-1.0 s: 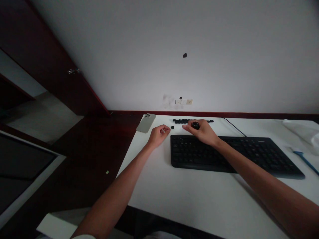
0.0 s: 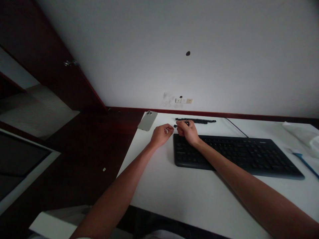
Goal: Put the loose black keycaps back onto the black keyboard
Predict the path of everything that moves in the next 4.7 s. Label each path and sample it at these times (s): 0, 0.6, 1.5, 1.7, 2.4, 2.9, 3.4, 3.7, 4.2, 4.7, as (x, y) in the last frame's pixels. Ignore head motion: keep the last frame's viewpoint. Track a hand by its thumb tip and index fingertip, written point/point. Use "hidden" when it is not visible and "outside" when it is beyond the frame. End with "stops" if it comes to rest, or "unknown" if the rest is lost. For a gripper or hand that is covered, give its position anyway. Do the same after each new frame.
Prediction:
small black handheld tool: (187, 123) (191, 124) (214, 124) stops
black keycap: (176, 119) (176, 119) (178, 118) (178, 119) (189, 135) (190, 137) stops
left hand: (172, 130)/(174, 131) (172, 130)/(172, 131) (173, 122)/(176, 119) (176, 121)/(178, 119) (185, 136)/(190, 136) (186, 137)/(191, 137) (186, 139)/(190, 137) (186, 139)/(190, 136) (185, 138)/(187, 140) (186, 138)/(187, 140)
right hand: (176, 122)/(184, 131) (180, 121)/(188, 130) (207, 115)/(210, 125) stops

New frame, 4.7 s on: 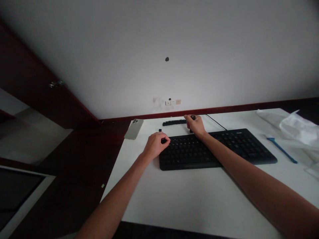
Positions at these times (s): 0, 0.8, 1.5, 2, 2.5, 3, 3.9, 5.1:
small black handheld tool: (192, 123) (183, 123) (170, 127) (170, 128) (193, 124) (199, 124) stops
black keycap: (160, 130) (160, 130) (160, 130) (160, 130) (160, 130) (160, 130) (168, 140) (169, 145)
left hand: (169, 141)/(170, 143) (153, 129)/(155, 129) (154, 130)/(156, 130) (155, 131)/(157, 131) (155, 133)/(158, 129) (159, 133)/(159, 127) (168, 142)/(169, 140) (170, 145)/(171, 147)
right hand: (185, 116)/(190, 124) (172, 119)/(182, 127) (158, 124)/(167, 134) (160, 126)/(168, 134) (185, 114)/(193, 123) (192, 113)/(197, 121) (192, 113)/(196, 121) (190, 115)/(194, 123)

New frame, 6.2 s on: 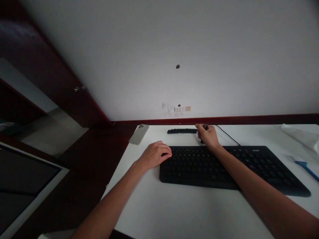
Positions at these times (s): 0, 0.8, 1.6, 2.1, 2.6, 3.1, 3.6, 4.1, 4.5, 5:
small black handheld tool: (204, 133) (204, 133) (204, 134) (204, 134) (204, 133) (204, 133) (201, 135) (176, 137) (174, 141) (191, 134)
left hand: (173, 156)/(172, 157) (172, 155)/(174, 156) (173, 155)/(174, 156) (173, 156)/(175, 156) (174, 156)/(174, 157) (173, 157)/(174, 156) (161, 138)/(162, 143) (161, 138)/(163, 143) (162, 139)/(164, 144) (162, 141)/(160, 141)
right hand: (196, 125)/(201, 134) (196, 125)/(200, 134) (196, 125)/(201, 134) (196, 125)/(201, 134) (196, 125)/(201, 134) (196, 125)/(200, 135) (194, 124)/(200, 133) (163, 135)/(174, 144) (163, 138)/(171, 149) (180, 131)/(187, 141)

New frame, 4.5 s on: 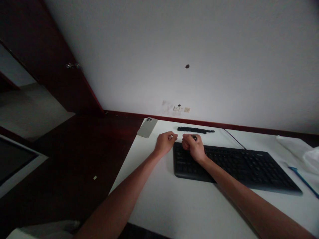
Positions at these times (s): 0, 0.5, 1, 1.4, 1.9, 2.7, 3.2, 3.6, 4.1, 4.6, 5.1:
small black handheld tool: (195, 138) (211, 133) (220, 134) (220, 134) (221, 134) (203, 136) (202, 135) (200, 136) (198, 142) (196, 142) (207, 131)
black keycap: hidden hidden (180, 128) (180, 127) (181, 123) (189, 134) (190, 136) (195, 140) (191, 146) (190, 146) hidden
left hand: (177, 135)/(177, 140) (175, 137)/(173, 137) (174, 132)/(176, 129) (180, 126)/(178, 127) (182, 122)/(179, 125) (189, 133)/(184, 139) (191, 135)/(188, 139) (179, 131)/(176, 133) stops
right hand: (183, 134)/(190, 145) (199, 129)/(205, 140) (216, 123)/(220, 131) (216, 123)/(220, 130) (215, 122)/(218, 131) (191, 137)/(187, 134) (193, 137)/(189, 135) (197, 140)/(194, 139) (194, 147)/(190, 146) (192, 147)/(191, 147) (193, 129)/(201, 139)

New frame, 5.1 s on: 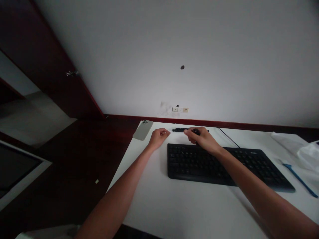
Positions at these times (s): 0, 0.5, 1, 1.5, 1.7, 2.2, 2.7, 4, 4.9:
small black handheld tool: (196, 132) (188, 134) (189, 134) (214, 132) (212, 132) stops
black keycap: (173, 130) (173, 130) (173, 130) (173, 130) (173, 130) (183, 149) (182, 150) (184, 153) (186, 151)
left hand: (170, 132)/(169, 135) (170, 132)/(169, 135) (171, 133)/(170, 136) (171, 135)/(170, 131) (174, 134)/(172, 127) (183, 151)/(183, 148) (183, 153)/(183, 150) (184, 154)/(185, 154) (185, 153)/(189, 152)
right hand: (183, 131)/(191, 140) (176, 130)/(186, 139) (177, 132)/(185, 141) (205, 127)/(210, 138) stops

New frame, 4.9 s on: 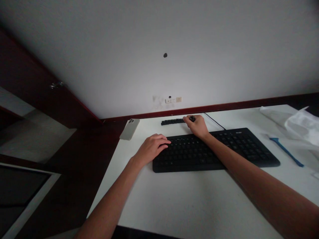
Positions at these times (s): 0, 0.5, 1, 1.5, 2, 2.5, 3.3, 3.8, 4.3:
small black handheld tool: (192, 119) (192, 119) (192, 119) (192, 119) (192, 119) (192, 119) (189, 126) (167, 128) (167, 134)
left hand: (168, 146)/(173, 143) (169, 146)/(171, 143) (169, 145)/(170, 145) (169, 145)/(170, 145) (167, 145)/(170, 145) (168, 146)/(170, 146) (151, 130)/(153, 138) stops
right hand: (184, 117)/(192, 125) (184, 117)/(192, 125) (184, 117)/(192, 124) (184, 118)/(192, 124) (184, 118)/(192, 124) (184, 118)/(193, 124) (182, 114)/(189, 122) (154, 128)/(167, 134) (157, 132)/(165, 141)

